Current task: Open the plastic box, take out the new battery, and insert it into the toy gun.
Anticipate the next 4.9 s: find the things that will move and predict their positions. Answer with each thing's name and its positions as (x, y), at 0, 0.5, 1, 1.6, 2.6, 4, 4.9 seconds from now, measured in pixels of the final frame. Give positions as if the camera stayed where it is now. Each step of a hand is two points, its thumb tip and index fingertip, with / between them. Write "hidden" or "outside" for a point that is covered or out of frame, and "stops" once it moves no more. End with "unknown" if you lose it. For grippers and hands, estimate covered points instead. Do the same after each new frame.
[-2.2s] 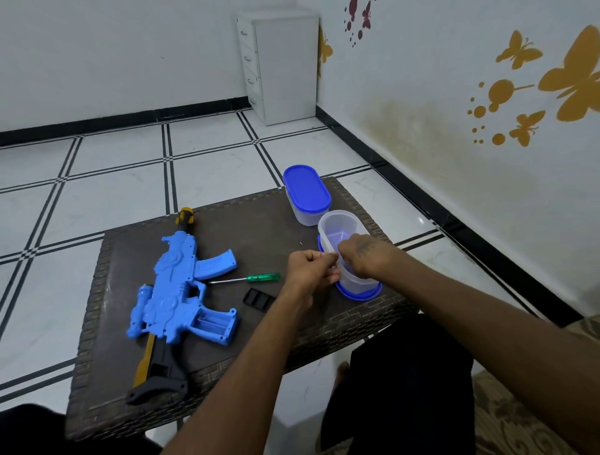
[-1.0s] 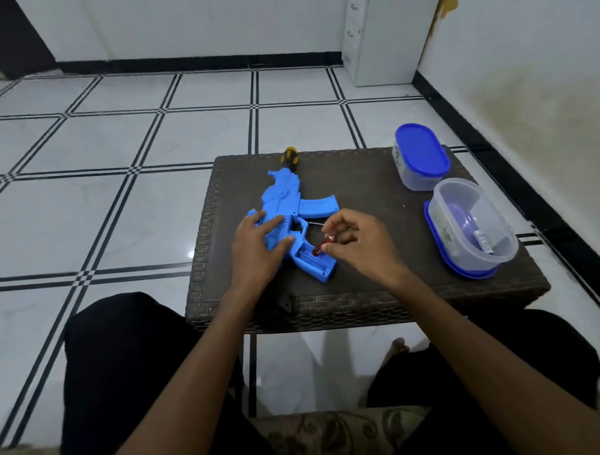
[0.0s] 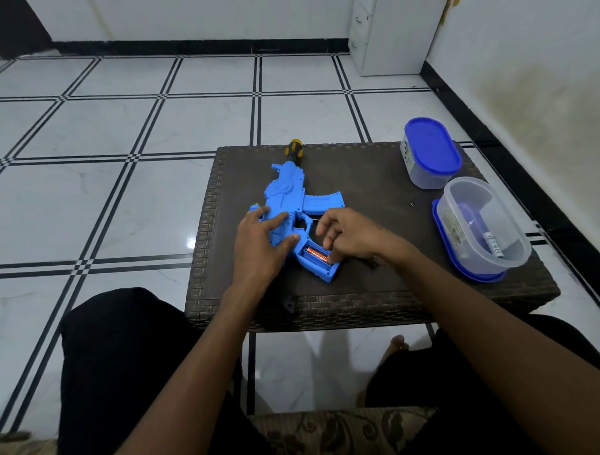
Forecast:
blue toy gun: (281, 212) (287, 215) (286, 224) (286, 224) (287, 218) stops
white battery: (493, 245) hidden hidden (473, 198) (327, 241) (312, 261) hidden
left hand: (296, 234)/(282, 209) (302, 240)/(289, 215) (436, 243)/(434, 222) (436, 254)/(444, 232) (290, 237)/(276, 215) (289, 237)/(275, 214) (392, 223)/(404, 207)
right hand: (331, 259)/(320, 237) (411, 205)/(408, 201) (483, 239)/(494, 227) (470, 208)/(468, 192) (326, 245)/(313, 229) (311, 260)/(313, 249) (472, 205)/(464, 203)

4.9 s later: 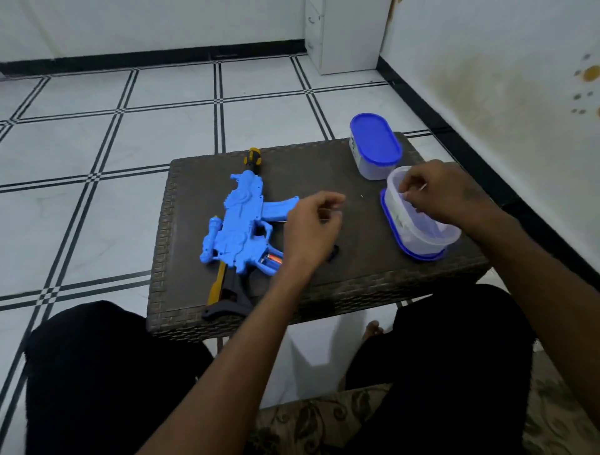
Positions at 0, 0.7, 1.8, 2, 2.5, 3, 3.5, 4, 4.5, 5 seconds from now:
white battery: hidden hidden (294, 226) (289, 229) (271, 237) (268, 255) (266, 263) (277, 266) (270, 264) (276, 266)
left hand: (334, 215)/(344, 200) (393, 242)/(400, 229) (279, 223)/(280, 217) (279, 239)/(279, 230) (252, 241)/(254, 230) (247, 246)/(235, 223) stops
right hand: (407, 191)/(400, 190) (419, 229)/(412, 221) (305, 231)/(299, 222) (293, 225)/(293, 211) (274, 239)/(265, 224) (268, 259)/(262, 249) (265, 260)/(259, 260) (282, 264)/(271, 268) (285, 266)/(290, 276) (315, 223)/(303, 232)

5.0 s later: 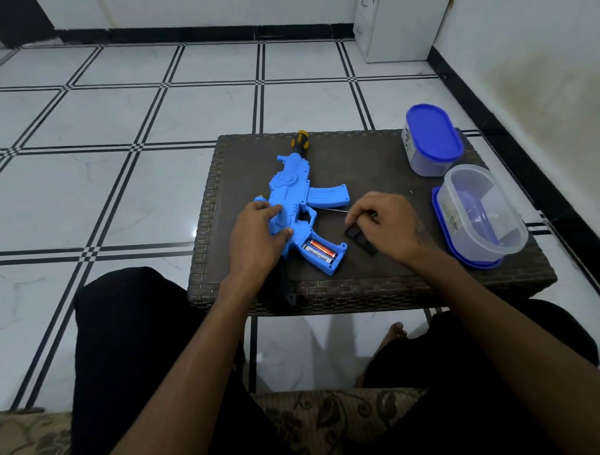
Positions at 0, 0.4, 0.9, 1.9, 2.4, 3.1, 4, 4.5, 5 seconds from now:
clear plastic box: (481, 215) (481, 215) (474, 211) (427, 225) (477, 229) (459, 242) (452, 233) (458, 243) (468, 241)
blue oval lid: (465, 230) (465, 230) (465, 230) (476, 225) (513, 198) (476, 213) (473, 215) (471, 221) (481, 224)
left hand: (289, 230)/(278, 204) (350, 227)/(355, 213) (424, 222)/(421, 228) (412, 222)/(406, 232) (484, 228)/(456, 224) (453, 192)/(444, 189) (443, 190)/(444, 188) (445, 186)/(448, 184) (452, 187)/(447, 191)
right hand: (363, 215)/(349, 223) (397, 230)/(392, 224) (483, 200)/(490, 189) (466, 236)/(501, 240) (493, 218)/(513, 211) (458, 239)/(465, 202) (448, 240)/(464, 203) (474, 165)/(473, 187) (472, 170)/(477, 186)

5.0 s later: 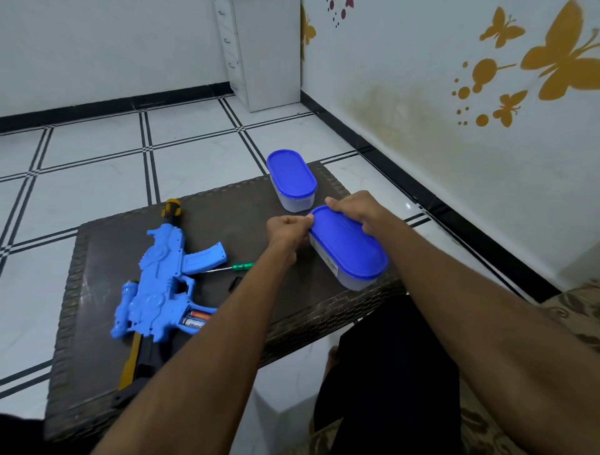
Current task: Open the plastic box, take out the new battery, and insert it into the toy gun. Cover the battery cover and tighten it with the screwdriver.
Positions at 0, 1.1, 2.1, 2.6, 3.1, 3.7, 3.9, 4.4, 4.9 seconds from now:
blue toy gun: (157, 286) (157, 286) (157, 286) (157, 286) (158, 273) (158, 281) stops
clear plastic box: (344, 259) (340, 257) (338, 239) stops
blue oval lid: (348, 242) (346, 241) (340, 223) stops
black battery cover: (236, 284) (236, 284) (236, 284) (236, 284) (239, 293) (196, 320) (194, 319) (203, 323) (205, 320)
left hand: (314, 218)/(310, 223) (359, 273)/(332, 264) (205, 259)/(209, 263) (217, 273)/(224, 271) (170, 296)/(177, 283) (180, 300)/(183, 286) (182, 303)/(183, 287) (188, 303)/(186, 288) (188, 304)/(186, 288)
right hand: (324, 199)/(336, 210) (366, 277)/(365, 247) (282, 232)/(287, 237) (287, 238)/(286, 244) (245, 299)/(244, 283) (213, 316)/(215, 303) (206, 319)/(212, 304) (218, 321)/(226, 311) (221, 315)/(230, 310)

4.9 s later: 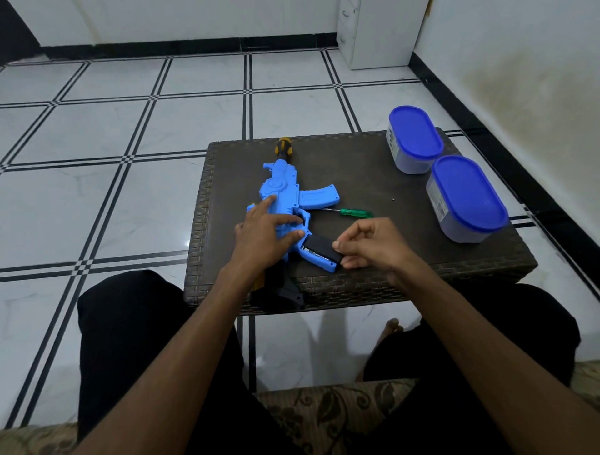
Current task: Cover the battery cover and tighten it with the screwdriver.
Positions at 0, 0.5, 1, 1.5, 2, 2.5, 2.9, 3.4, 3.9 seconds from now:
left hand: (303, 231)/(300, 217) (303, 231)/(301, 218) (303, 231)/(300, 217) (302, 231)/(301, 218) (303, 232)/(300, 218) (310, 254)/(303, 220) stops
right hand: (335, 248)/(340, 246) (337, 251)/(342, 248) (338, 254)/(343, 251) (338, 262)/(336, 244) (336, 254)/(336, 241) (402, 197)/(399, 190) (403, 195)/(399, 197) (394, 196)/(392, 199) (355, 218)/(349, 214)

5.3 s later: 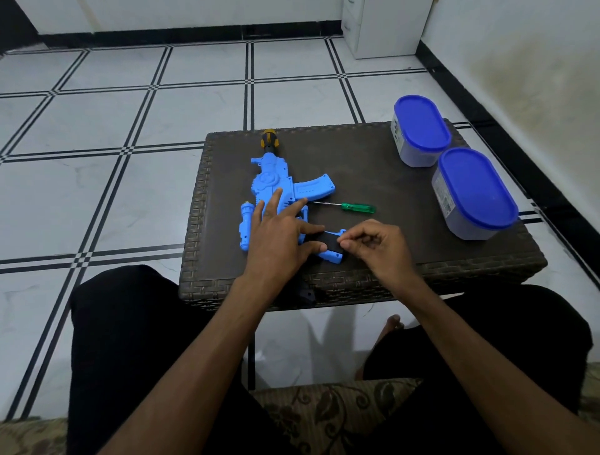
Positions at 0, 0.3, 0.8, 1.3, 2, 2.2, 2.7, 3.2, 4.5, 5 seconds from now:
green-handled screwdriver: (344, 205) (344, 205) (344, 205) (369, 192) (374, 214) (372, 212) (357, 213) (353, 210) stops
left hand: (327, 242)/(324, 220) (326, 241)/(324, 218) (320, 246)/(317, 234) (316, 247)/(316, 243) stops
right hand: (342, 244)/(340, 237) (346, 245)/(338, 236) (365, 211)/(364, 186) (383, 198)/(381, 188) (378, 205)/(376, 193) (377, 204)/(374, 193) (354, 205)/(347, 179) (343, 187)/(344, 183) (347, 181)/(333, 169) (350, 190)/(333, 170)

